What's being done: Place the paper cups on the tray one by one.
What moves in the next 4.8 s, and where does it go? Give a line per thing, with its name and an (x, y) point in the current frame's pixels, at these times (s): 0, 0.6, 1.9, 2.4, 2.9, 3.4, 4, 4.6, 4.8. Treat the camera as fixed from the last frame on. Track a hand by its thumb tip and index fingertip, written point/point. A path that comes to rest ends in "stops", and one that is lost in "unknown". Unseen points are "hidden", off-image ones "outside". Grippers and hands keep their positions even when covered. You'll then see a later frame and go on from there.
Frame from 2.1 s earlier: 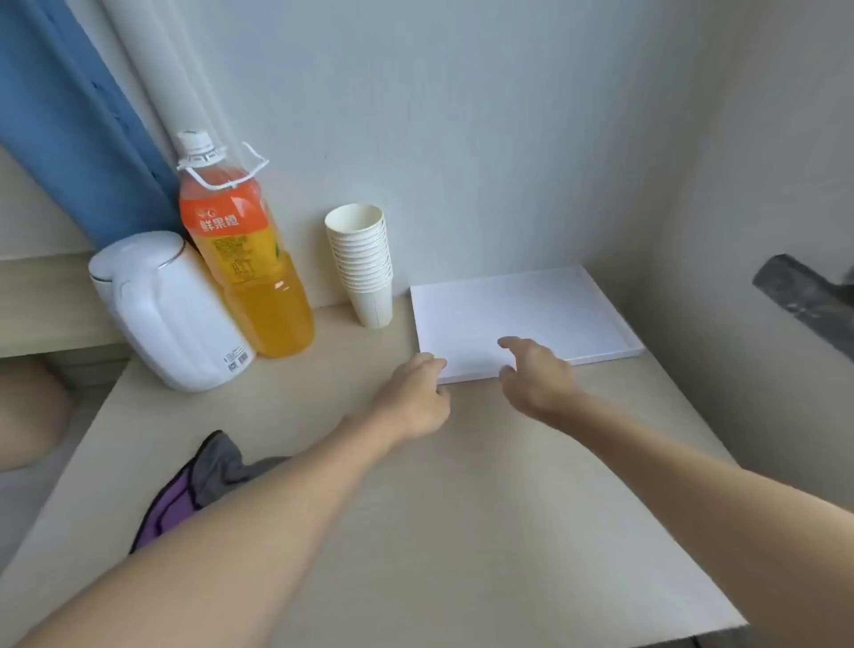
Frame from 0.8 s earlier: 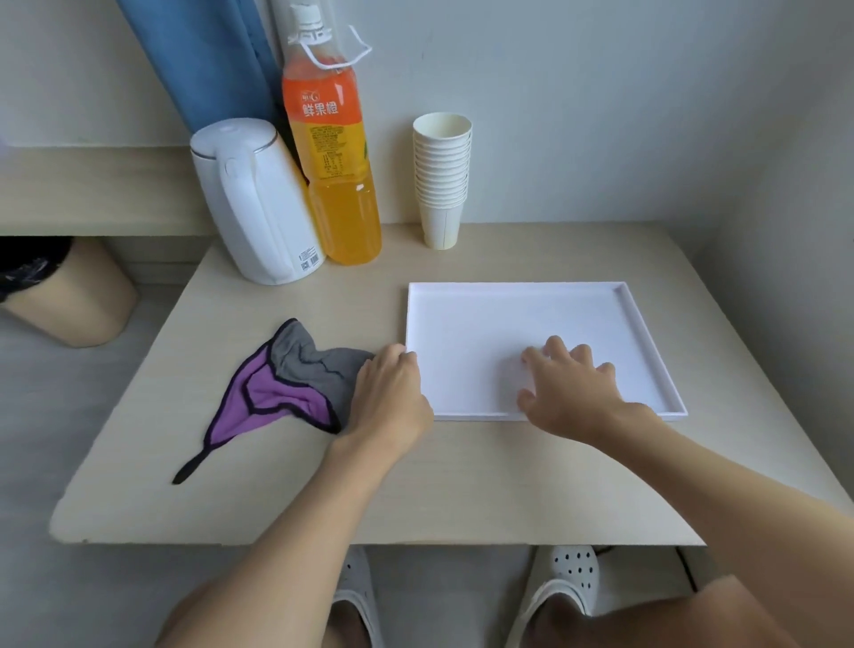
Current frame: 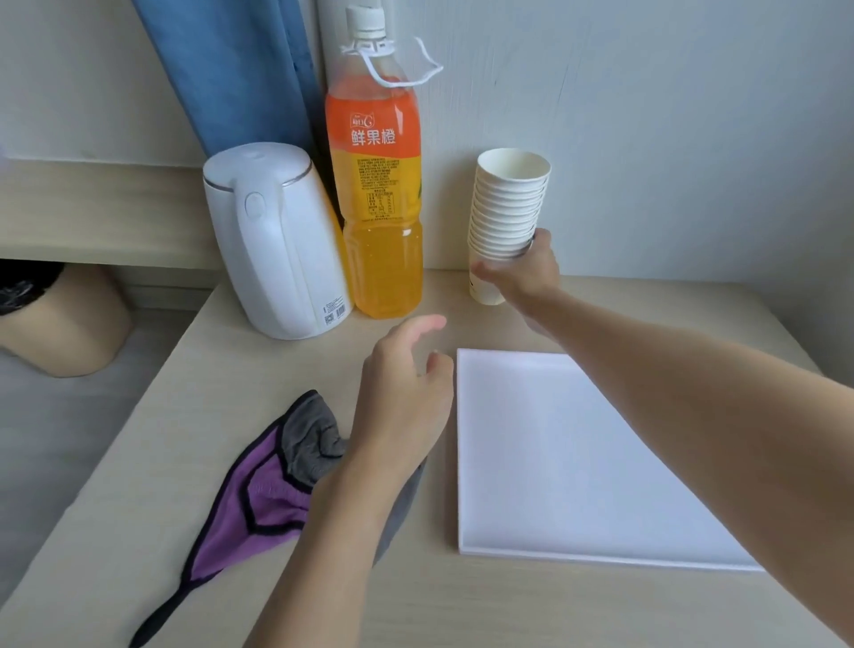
stack of white paper cups: (503, 224) (505, 294) (425, 331) (399, 329) (400, 340) (445, 339) (510, 349) (468, 354) (485, 358)
white paper cup: hidden hidden (617, 238) (496, 352) (495, 348) (512, 355) stops
white paper cup: hidden hidden hidden hidden hidden hidden (566, 280) (651, 284) (620, 354)
left hand: (426, 353)/(441, 311) (538, 343)/(435, 237) (465, 351)/(402, 230) (452, 337)/(359, 222) (451, 349)/(359, 233) (494, 368)/(412, 236) (549, 386)/(495, 242) (521, 367)/(442, 235) (533, 371)/(456, 237)
right hand: (471, 262)/(518, 238) (471, 366)/(506, 307) (674, 257)/(665, 257) (500, 381)/(529, 315) (484, 387)/(515, 346) (552, 320)/(560, 277) (622, 292)/(599, 316) (638, 304)/(680, 299) (608, 368)/(631, 355)

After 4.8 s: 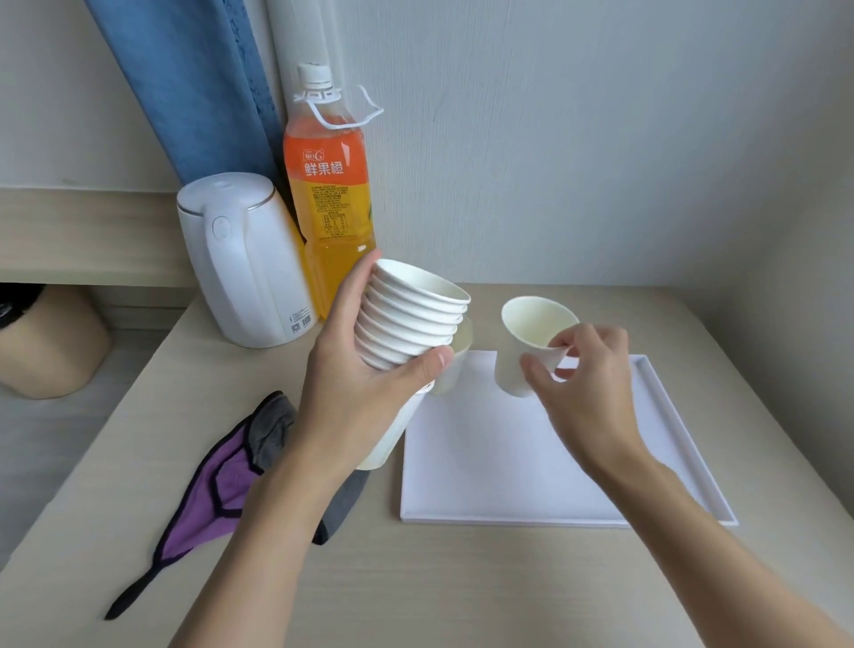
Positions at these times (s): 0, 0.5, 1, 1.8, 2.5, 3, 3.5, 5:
stack of white paper cups: (403, 345) (431, 341) (442, 339) (456, 349) (463, 349) (451, 346) (474, 351) (520, 380)
white paper cup: (532, 345) (517, 366) (513, 362) (507, 353) (512, 348) (506, 348) (527, 348) (527, 348)
left hand: (447, 356)/(384, 250) (473, 343)/(393, 241) (484, 346)/(404, 247) (494, 359)/(419, 259) (502, 360)/(427, 262) (491, 355)/(413, 258) (511, 364)/(440, 271) (566, 378)/(490, 297)
right hand: (527, 358)/(545, 346) (498, 407)/(566, 354) (504, 397)/(531, 379) (502, 387)/(525, 371) (502, 388)/(531, 380) (501, 382)/(526, 363) (541, 379)/(563, 357) (595, 381)/(617, 352)

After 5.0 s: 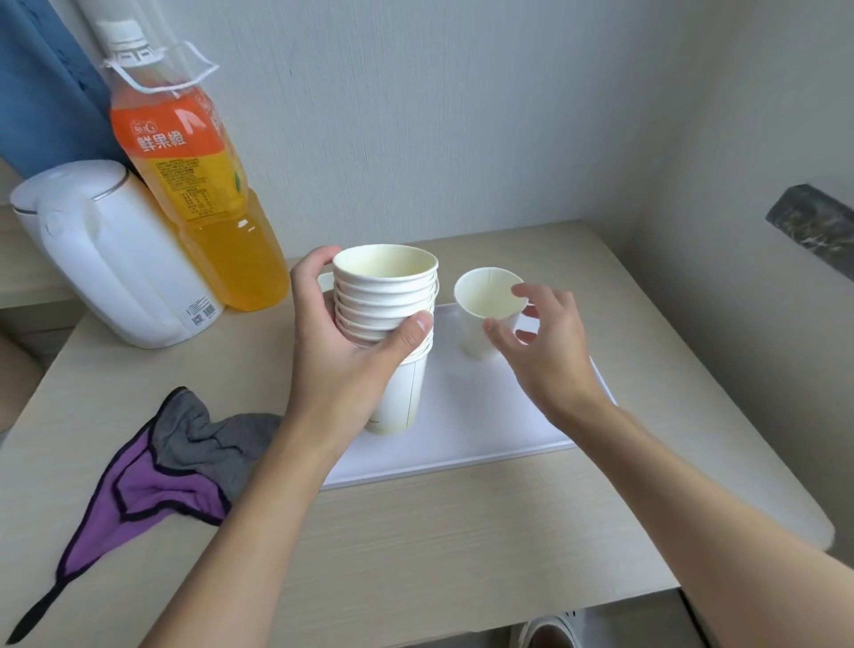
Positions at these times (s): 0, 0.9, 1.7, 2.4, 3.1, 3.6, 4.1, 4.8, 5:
stack of white paper cups: (387, 331) (375, 331) (414, 332) (431, 330) (426, 342) stops
white paper cup: (487, 311) (474, 298) stops
white paper cup: hidden hidden hidden (442, 269) (554, 303) (544, 308) (542, 292) stops
left hand: (429, 321)/(347, 251) (417, 324)/(336, 255) (469, 329)/(396, 264) (477, 330)/(416, 257) (469, 331)/(399, 256) (476, 337)/(411, 261) (471, 337)/(407, 259) stops
right hand: (487, 321)/(509, 290) (476, 330)/(499, 316) (461, 282)/(449, 268) (458, 286)/(471, 286) (557, 293)/(565, 294) (544, 342)/(575, 335) (529, 342)/(536, 331) (523, 350)/(522, 322) (519, 349)/(516, 315)

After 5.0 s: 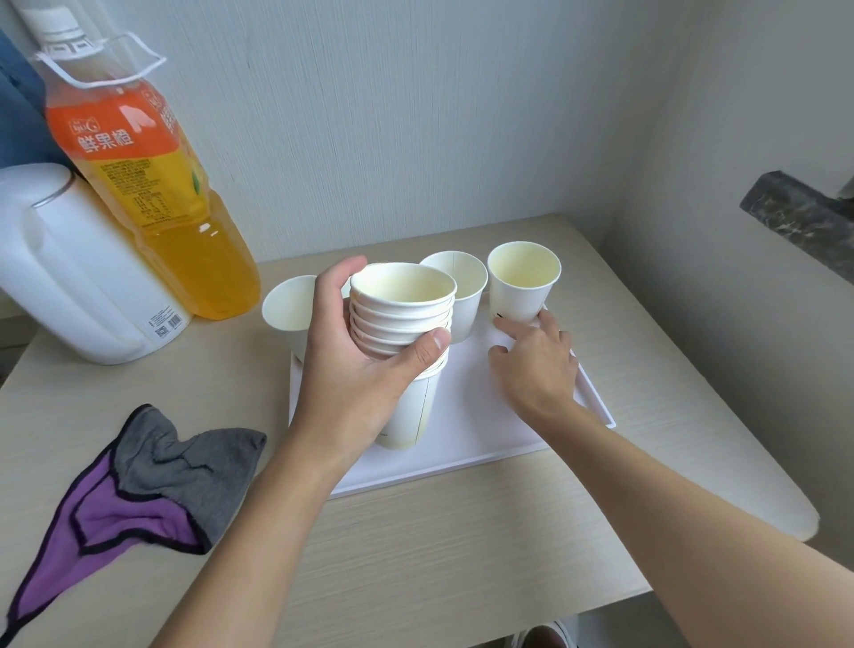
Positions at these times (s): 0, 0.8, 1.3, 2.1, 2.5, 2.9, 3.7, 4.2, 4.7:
stack of white paper cups: (402, 347) (385, 356) (320, 384) (307, 383) (304, 388) (289, 398) (263, 413) (249, 383) (218, 381)
white paper cup: hidden (321, 340) hidden hidden hidden hidden hidden hidden (197, 439)
left hand: (444, 341)/(372, 260) (445, 344)/(368, 289) (381, 364)/(308, 290) (372, 360)/(275, 253) (369, 367)/(269, 253) (359, 369)/(256, 259) (344, 383)/(223, 263) (314, 387)/(206, 296) (258, 349)/(148, 300)
right hand: (501, 347)/(497, 313) (412, 311)/(401, 298) (368, 283)/(365, 296) (350, 287)/(344, 301) (360, 277)/(355, 287) (348, 285)/(344, 294) (338, 293)/(336, 298) (408, 219)/(400, 229) (376, 352)/(375, 350)

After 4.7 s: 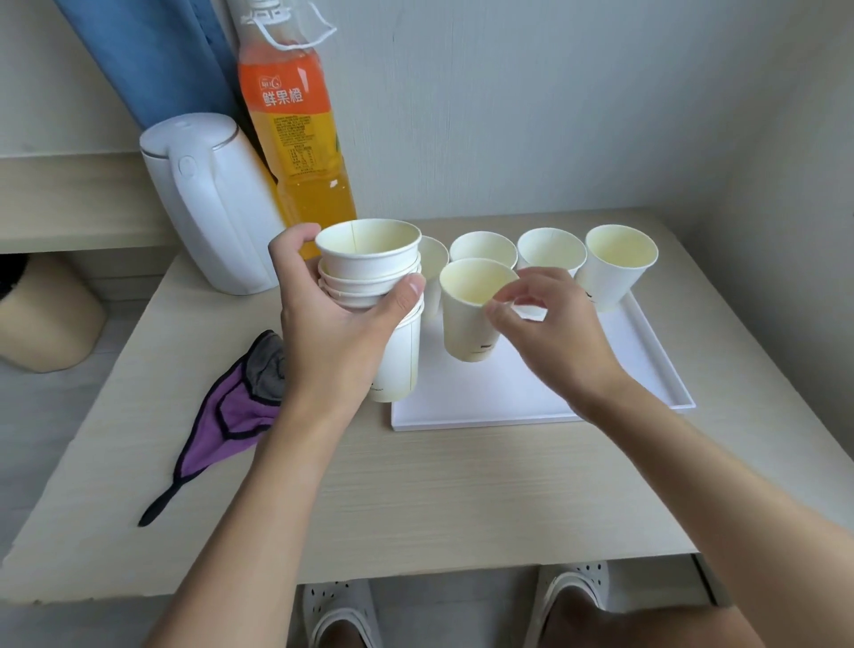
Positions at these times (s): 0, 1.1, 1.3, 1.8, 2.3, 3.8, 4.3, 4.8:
stack of white paper cups: (378, 305) (368, 305) (367, 305) (374, 304) (417, 316) (449, 325) stops
white paper cup: (475, 309) (449, 316) (447, 313) (454, 324) (454, 324) hidden hidden hidden
white paper cup: hidden hidden hidden hidden (436, 263) (539, 322) (534, 314) (532, 312)
left hand: (420, 280)/(327, 232) (406, 286)/(319, 233) (409, 286)/(319, 234) (421, 290)/(334, 229) (480, 318)/(409, 230) (500, 306)/(425, 232) (508, 307)/(424, 231) (498, 305)/(421, 232)
right hand: (491, 305)/(491, 303) (450, 353)/(477, 323) (447, 350)/(476, 322) (478, 343)/(506, 296) (465, 272)/(470, 292) (526, 363)/(564, 317) (521, 351)/(548, 331) (519, 350)/(543, 334)

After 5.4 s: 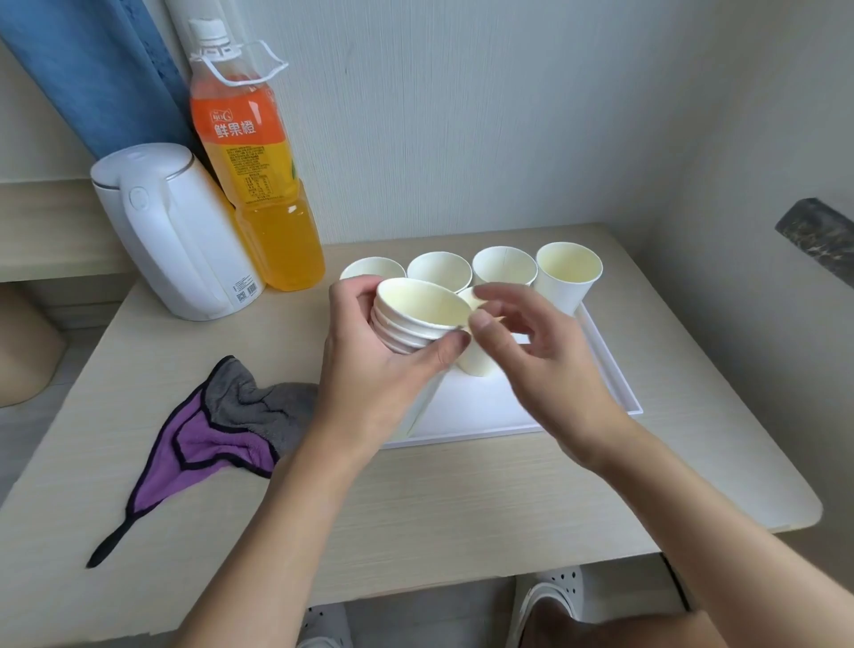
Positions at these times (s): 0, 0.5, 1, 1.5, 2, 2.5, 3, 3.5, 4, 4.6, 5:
stack of white paper cups: (412, 350) (437, 342) (446, 335) (433, 329) (433, 336) (437, 356) (448, 353) (455, 354) (452, 355) (448, 355) (443, 356)
white paper cup: hidden (457, 295) (459, 286) (454, 283) (456, 285) (525, 263) (570, 325) (556, 333) (554, 326) (553, 322) (570, 309)
left hand: (478, 343)/(396, 285) (501, 331)/(427, 274) (503, 314)/(426, 265) (494, 310)/(420, 252) (493, 318)/(445, 283) (504, 338)/(446, 282) (504, 326)/(445, 272) (506, 324)/(447, 274) (504, 327)/(446, 275) (497, 325)/(441, 275) (500, 332)/(438, 290)
right hand: (468, 317)/(467, 299) (475, 313)/(475, 327) (484, 302)/(484, 314) (492, 297)/(480, 316) (496, 287)/(494, 299) (525, 265)/(560, 231) (548, 335)/(593, 292) (536, 364)/(572, 331) (528, 360)/(568, 334) (521, 356)/(570, 337) (505, 313)/(493, 311)

